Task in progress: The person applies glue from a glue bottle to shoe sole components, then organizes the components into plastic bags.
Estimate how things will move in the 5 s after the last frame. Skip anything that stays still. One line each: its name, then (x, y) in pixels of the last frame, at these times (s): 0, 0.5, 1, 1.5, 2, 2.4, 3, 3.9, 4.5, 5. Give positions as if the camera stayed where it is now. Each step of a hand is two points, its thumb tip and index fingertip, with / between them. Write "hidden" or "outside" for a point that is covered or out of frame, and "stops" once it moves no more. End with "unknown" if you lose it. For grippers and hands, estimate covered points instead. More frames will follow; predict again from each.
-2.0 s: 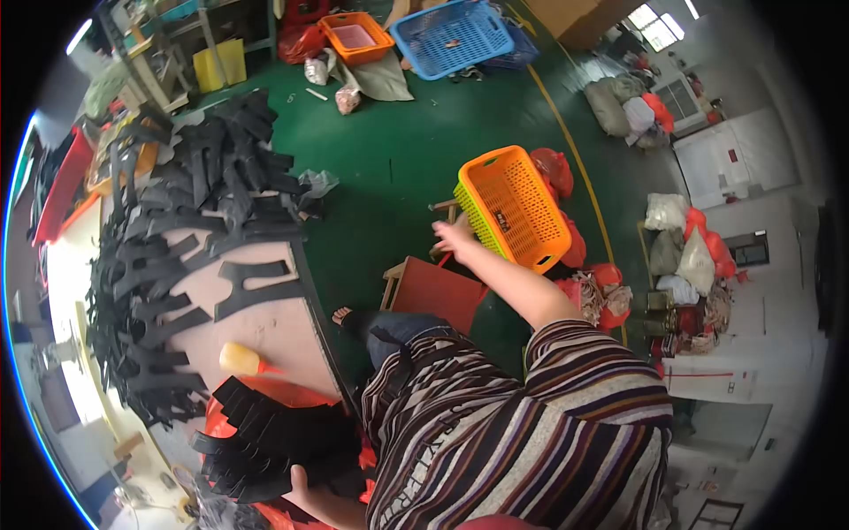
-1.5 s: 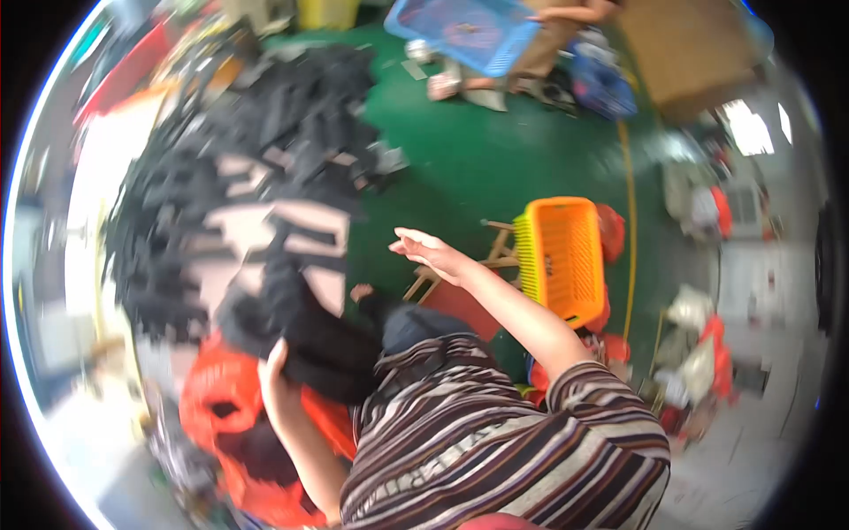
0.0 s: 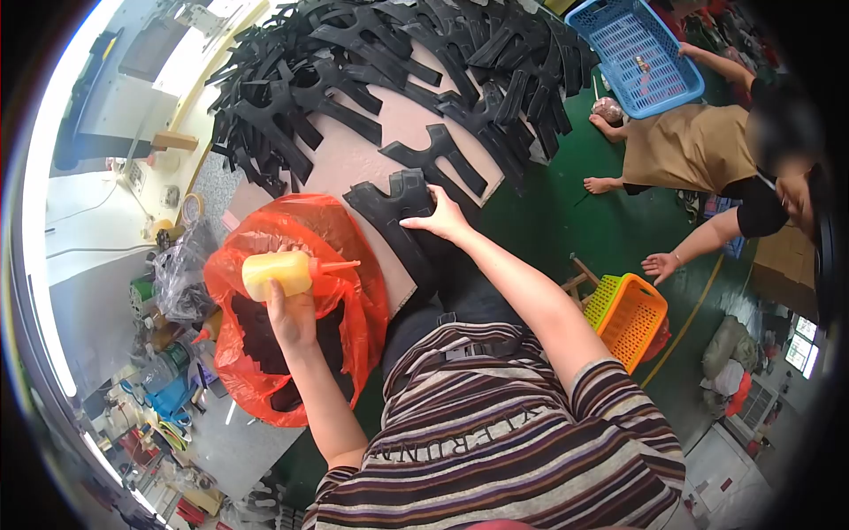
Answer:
yellow glue bottle with red nozzle: (281, 274) (310, 199) (307, 196) (311, 215) (346, 228) (383, 266) (362, 167) (385, 201) (358, 256) (324, 260)
black H-shaped shoe component: (401, 207) (401, 206) (401, 206) (401, 206) (401, 206) (401, 206) (401, 206) (401, 206) (400, 206) (408, 189)
left hand: (269, 281)/(274, 252) (311, 191)/(301, 185) (308, 185)/(298, 183) (301, 211)/(308, 201) (352, 224)/(338, 215) (391, 265)/(379, 254) (366, 161)/(351, 153) (392, 199)/(375, 189) (353, 253)/(355, 236) (305, 264)/(322, 238)
right hand: (404, 223)/(428, 185) (415, 245)/(408, 216) unknown

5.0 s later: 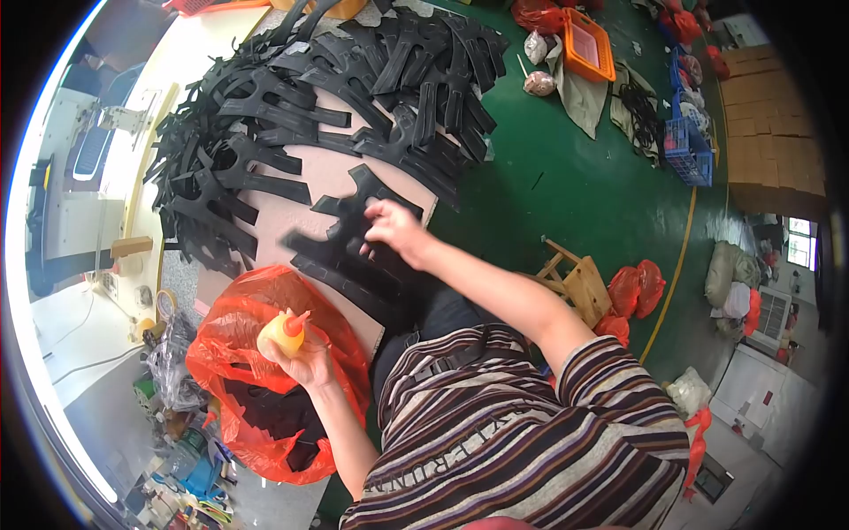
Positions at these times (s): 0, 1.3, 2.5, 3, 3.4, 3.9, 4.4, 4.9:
yellow glue bottle with red nozzle: (283, 335) (275, 293) (302, 309) (355, 324) (298, 300) (299, 243) (323, 270) (369, 296)
left hand: (268, 343)/(277, 315) (273, 285)/(260, 283) (303, 303)/(288, 300) (361, 317)/(345, 311) (294, 298)/(290, 288) (303, 234)/(288, 232) (328, 264)/(310, 262) (376, 294)/(362, 288)
right hand: (368, 235)/(365, 217) (367, 270)/(359, 245) (372, 261)/(379, 246) (374, 262)/(382, 247) (382, 264)/(385, 251) (383, 265)/(385, 253) (392, 254)/(386, 250) (384, 247)/(386, 243)

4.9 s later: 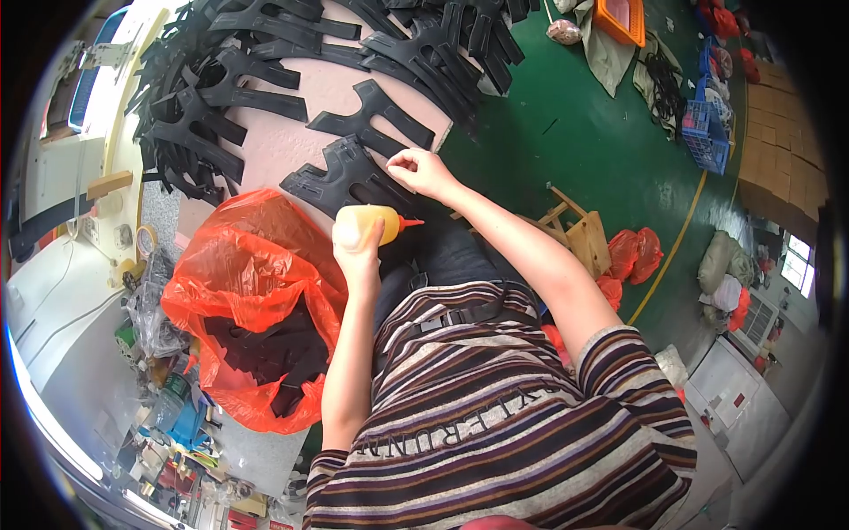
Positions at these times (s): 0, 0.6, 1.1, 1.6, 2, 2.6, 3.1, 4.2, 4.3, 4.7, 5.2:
yellow glue bottle with red nozzle: (369, 225) (250, 277) (234, 265) (247, 218) (263, 230) (315, 242) (307, 247) (310, 189) (312, 191) (340, 235) (248, 289)
black H-shaped shoe component: (340, 178) (338, 177) (268, 23) stops
left hand: (377, 223)/(360, 216) (234, 286)/(243, 255) (227, 266)/(228, 242) (246, 207)/(232, 209) (259, 224)/(248, 219) (322, 235)/(305, 230) (304, 243)/(297, 232) (316, 183)/(295, 179) (320, 183)/(299, 180) (346, 230)/(331, 218) (236, 296)/(238, 266)
right hand: (388, 171)/(390, 167) (356, 200)/(351, 185) (294, 66)/(309, 38) (375, 184)/(382, 169) (373, 185)/(381, 170) (369, 182)/(379, 168) (380, 186)/(379, 170) (400, 181)/(385, 171) (400, 181)/(384, 171) (382, 180)/(382, 168) (335, 197)/(334, 172)

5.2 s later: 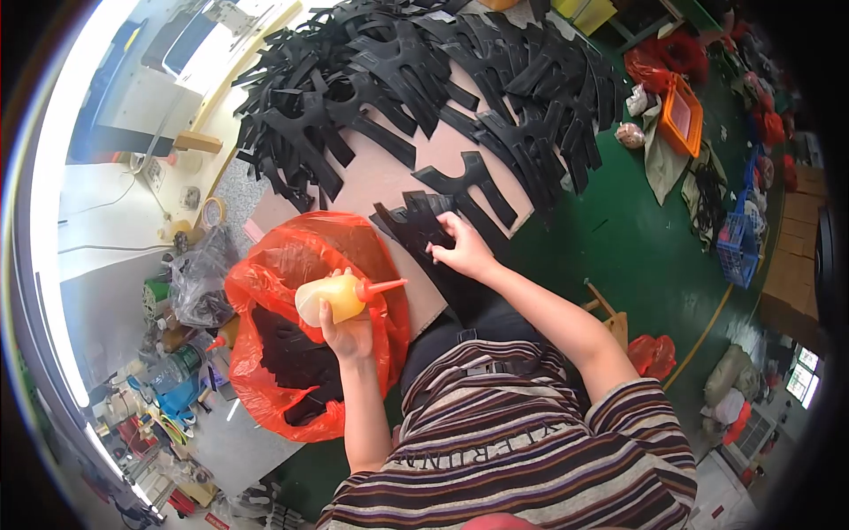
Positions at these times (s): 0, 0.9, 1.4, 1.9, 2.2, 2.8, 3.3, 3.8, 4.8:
yellow glue bottle with red nozzle: (333, 299) (340, 240) (348, 225) (369, 252) (386, 253) (433, 300) (406, 188) (416, 223) (375, 277)
black H-shaped shoe component: (418, 225) (313, 114) stops
left hand: (321, 302)/(328, 275) (343, 234)/(330, 230) (352, 215)/(336, 211) (371, 247)/(359, 235) (393, 248)/(374, 239) (434, 294)/(423, 281) (416, 182)/(396, 174) (423, 218)/(409, 205) (366, 276)/(376, 258)
right hand: (431, 246)/(435, 224) (464, 257)/(459, 232) (467, 260)/(462, 235) (470, 254)/(473, 229) (469, 252)/(472, 229) (470, 251)/(475, 228) (474, 256)/(480, 241) (482, 255)/(481, 242) (459, 251)/(457, 239)

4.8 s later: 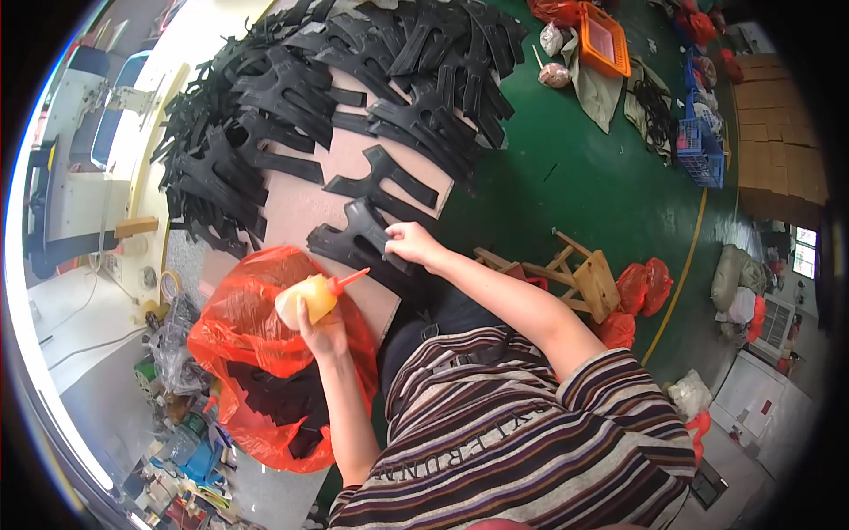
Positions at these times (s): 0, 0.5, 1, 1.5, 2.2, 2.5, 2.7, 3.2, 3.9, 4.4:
yellow glue bottle with red nozzle: (308, 301) (270, 321) (273, 287) (276, 269) (311, 283) (345, 294) (373, 303) (303, 223) (323, 246) (366, 266)
black H-shaped shoe component: (361, 233) (355, 108) (413, 114) stops
left hand: (297, 302)/(305, 281) (258, 330)/(266, 298) (272, 281)/(260, 279) (275, 260)/(261, 262) (315, 276)/(300, 275) (353, 288)/(336, 283) (384, 297)/(367, 292) (307, 215)/(290, 213) (327, 240)/(310, 233) (375, 261)/(357, 255)
right hand: (386, 248)/(384, 236) (399, 122)/(395, 120) (381, 153)/(378, 138) (395, 250)/(379, 238) (397, 250)/(385, 231) (397, 249)/(386, 230) (398, 249)/(386, 230) (407, 253)/(394, 235) (410, 253)/(402, 234) (422, 242)/(408, 237)

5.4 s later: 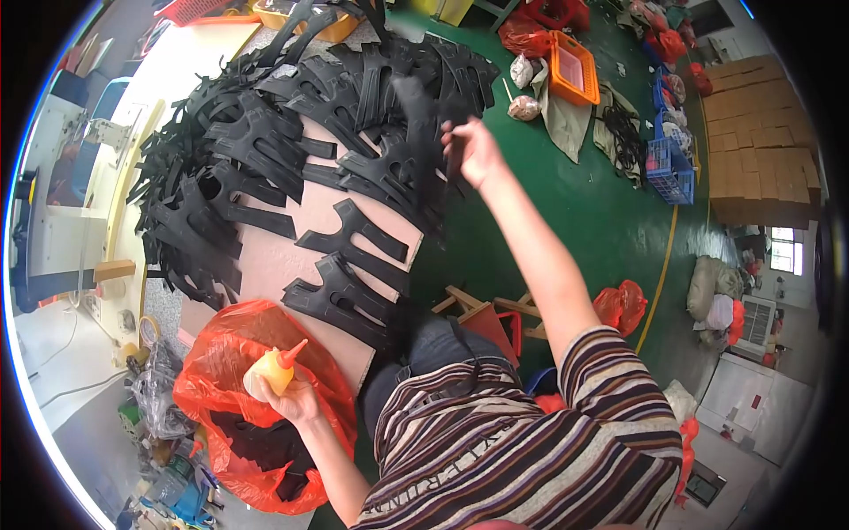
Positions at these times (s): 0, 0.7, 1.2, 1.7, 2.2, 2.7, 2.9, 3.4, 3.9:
yellow glue bottle with red nozzle: (271, 374) (254, 336) (262, 334) (284, 342) (339, 361) (273, 303) (274, 281) (297, 313) (332, 326)
black H-shaped shoe component: (427, 130) (416, 95) (416, 95) hidden hidden hidden hidden hidden hidden
left hand: (259, 379)/(263, 355) (252, 328)/(239, 329) (261, 325)/(245, 325) (286, 337)/(270, 334) (346, 355)/(329, 351) (275, 297)/(261, 293) (279, 274)/(262, 271) (299, 309)/(283, 302) (339, 321)/(321, 316)
right hand: (458, 129)/(465, 121) (363, 313)/(349, 297) (362, 313)/(349, 297) (366, 312)/(352, 294) (366, 311)/(351, 293) (380, 313)/(367, 298) (380, 313)/(367, 297) (385, 310)/(371, 297) (397, 301)/(373, 296)

